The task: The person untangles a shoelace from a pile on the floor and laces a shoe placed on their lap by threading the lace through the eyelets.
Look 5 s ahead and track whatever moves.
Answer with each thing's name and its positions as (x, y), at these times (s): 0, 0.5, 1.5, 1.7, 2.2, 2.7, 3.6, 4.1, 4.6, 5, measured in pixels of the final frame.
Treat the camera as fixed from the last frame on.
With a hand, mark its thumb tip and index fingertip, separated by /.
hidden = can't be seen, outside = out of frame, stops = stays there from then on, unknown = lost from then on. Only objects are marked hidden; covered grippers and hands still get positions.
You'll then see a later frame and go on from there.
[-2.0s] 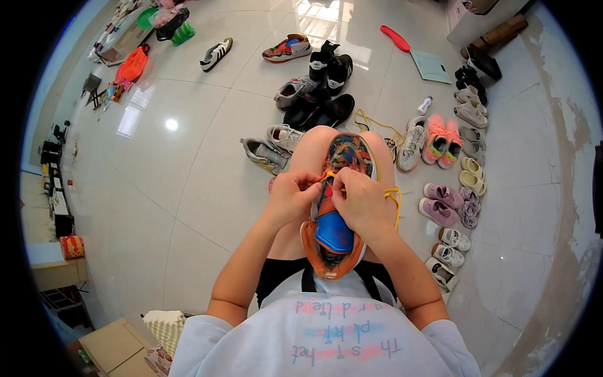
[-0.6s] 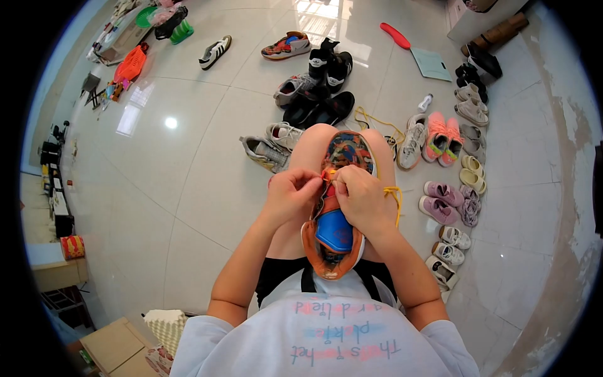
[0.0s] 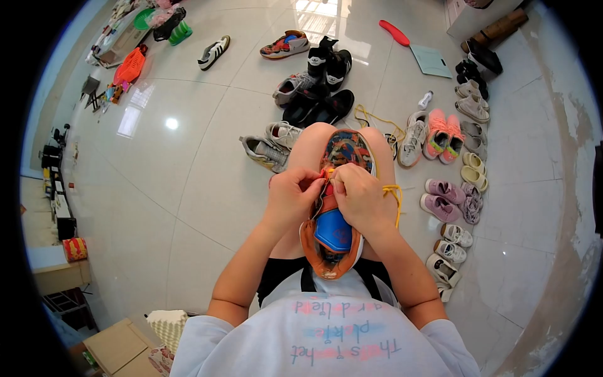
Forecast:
yellow shoelace: (393, 190) (393, 191) (339, 183) (340, 183) (332, 176) (315, 179) (344, 175) (335, 174) (302, 176) (337, 179)
left hand: (322, 181)/(319, 179) (317, 181)/(319, 179) (325, 175)/(323, 184) (272, 162)/(275, 174) (324, 178)/(321, 189) (261, 160)/(258, 176) (319, 184)/(316, 188) (321, 187)/(318, 188) (204, 156)/(206, 158) (319, 185)/(319, 176)
right hand: (336, 183)/(342, 183) (335, 184)/(344, 186) (335, 185)/(340, 179) (337, 186)/(342, 178) (334, 187)/(337, 184) (329, 189)/(336, 181) (352, 177)/(361, 160) (334, 194)/(335, 160) (335, 193)/(336, 163) (337, 194)/(340, 164)

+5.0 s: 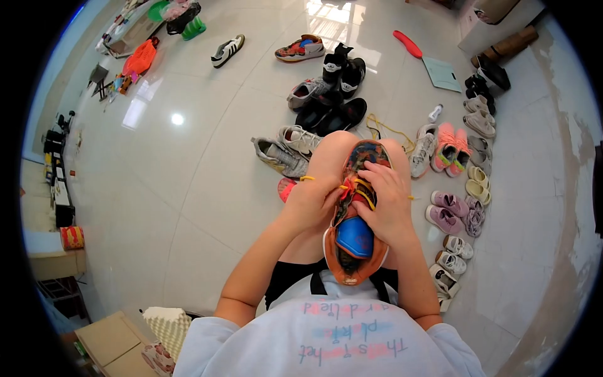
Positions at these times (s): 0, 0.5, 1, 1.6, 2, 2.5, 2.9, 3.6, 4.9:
multicolored sneaker with blue tongue: (354, 213) (356, 212) (361, 212) (364, 212) (377, 214) (375, 208) (375, 208) (375, 208) (356, 215)
yellow shoelace: (358, 188) (320, 178) (362, 187) (403, 188) (400, 173) (382, 187) (376, 188) (366, 184) (361, 185)
left hand: (340, 193)/(340, 184) (255, 157)/(261, 164) (349, 199)/(345, 188) (342, 170)/(345, 186) (370, 196)/(366, 192) (360, 215)/(356, 225) (366, 226)/(373, 217) (362, 234)/(371, 223) (337, 203)/(334, 193)
right hand: (359, 202)/(364, 174) (359, 204)/(367, 170) (397, 203)/(399, 187) (495, 224)/(491, 214) (464, 209)/(461, 175) (477, 201)/(474, 181) (401, 206)/(401, 200) (378, 220)/(377, 218) (365, 205)/(362, 202)

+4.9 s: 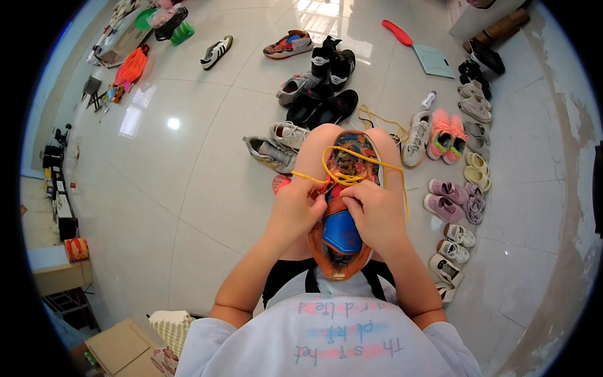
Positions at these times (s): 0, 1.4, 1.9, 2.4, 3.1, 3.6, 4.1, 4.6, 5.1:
multicolored sneaker with blue tongue: (340, 207) (335, 214) (334, 212) (337, 215) (334, 220) (338, 209) (339, 206) stops
yellow shoelace: (345, 176) (355, 151) (353, 150) (356, 149) (313, 184) (318, 186) (319, 185) (334, 184) (311, 184)
left hand: (323, 196)/(319, 187) (318, 182)/(321, 189) (314, 180)/(317, 184) (319, 187)/(317, 186) (255, 166)/(256, 164) (301, 193)/(304, 193) (252, 170)/(249, 156) (298, 191)/(300, 189) (248, 165)/(249, 168)
right hand: (350, 197)/(347, 194) (333, 192)/(338, 190) (333, 194)/(338, 193) (323, 195)/(327, 187) (322, 197)/(324, 194) (329, 203)/(333, 183) (345, 196)/(356, 163) (352, 201)/(358, 162) (355, 203)/(361, 165)

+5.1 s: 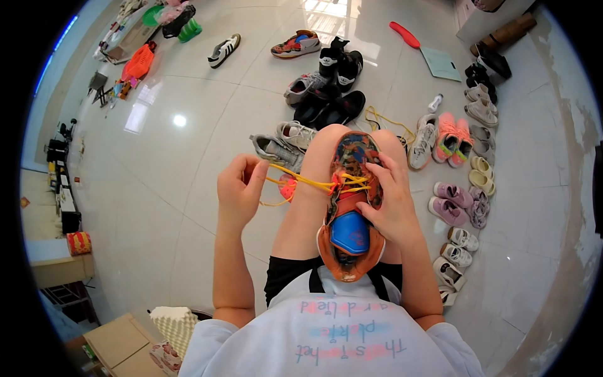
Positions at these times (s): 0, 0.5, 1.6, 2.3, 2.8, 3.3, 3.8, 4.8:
yellow shoelace: (320, 184) (341, 183) (340, 180) (346, 180) (348, 179) (340, 177) stops
left hand: (257, 163)/(259, 167) (303, 140)/(315, 123) (327, 195)/(329, 191) (335, 197)/(334, 187) (335, 193)/(335, 187) (330, 196)/(332, 186) (323, 193)/(329, 186) (328, 190)/(330, 184)
right hand: (363, 204)/(370, 167) (367, 204)/(379, 191) (352, 196)/(356, 191) (359, 190)/(362, 190) (358, 189)/(363, 189) (351, 187)/(356, 187) (351, 189)/(355, 187) (349, 192)/(352, 187)

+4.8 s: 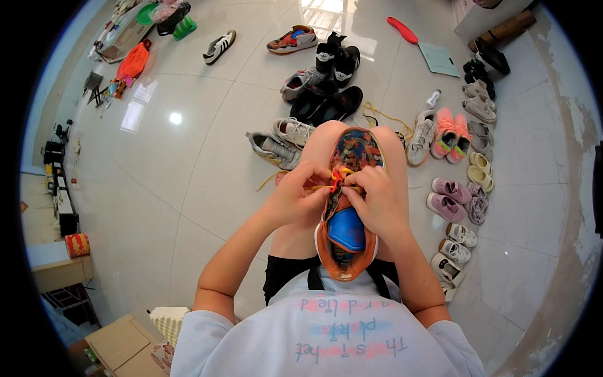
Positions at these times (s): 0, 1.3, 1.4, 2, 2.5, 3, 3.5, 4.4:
multicolored sneaker with blue tongue: (347, 206) (348, 205) (348, 205) (345, 207) (349, 207) (348, 205) (351, 232) (351, 232)
yellow shoelace: (334, 177) (339, 177) (340, 177) (326, 176) (332, 174) (324, 178) (324, 192) (339, 185)
left hand: (326, 189)/(328, 182) (327, 187)/(325, 186) (324, 186)/(322, 186) (319, 183)/(323, 186) (332, 192)/(327, 192) (308, 176)/(316, 177) (308, 176)/(328, 161) (346, 234)/(362, 238)
right hand: (347, 191)/(350, 185) (354, 184)/(357, 184) (351, 185)/(356, 185) (345, 191)/(350, 186) (353, 188)/(359, 189) (353, 187)/(357, 188) (339, 204)/(338, 179) (386, 198)/(357, 215)

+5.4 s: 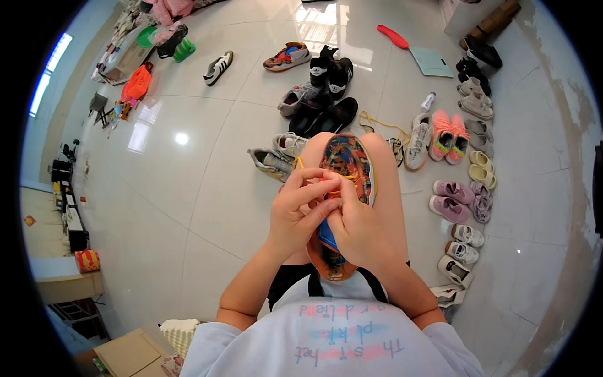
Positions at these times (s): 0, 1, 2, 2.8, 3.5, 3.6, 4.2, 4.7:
multicolored sneaker with blue tongue: (339, 203) (338, 206) (348, 209) (349, 216) (349, 219) (349, 220) (348, 220) (349, 215)
yellow shoelace: (330, 181) (316, 187) (338, 180) (333, 178) (336, 177) (336, 178) (305, 195) (339, 178)
left hand: (333, 202)/(337, 181) (263, 154)/(265, 148) (338, 206)/(340, 203) (352, 202)/(350, 202) (353, 201)/(352, 200) (353, 200)/(352, 199) (354, 200)/(351, 201) (351, 198)/(351, 196)
right hand: (332, 207)/(334, 178) (356, 201)/(364, 184) (370, 203)/(365, 202) (367, 208)/(364, 194) (368, 208)/(365, 194) (370, 208)/(366, 194) (370, 209)/(366, 194) (367, 199)/(363, 195)

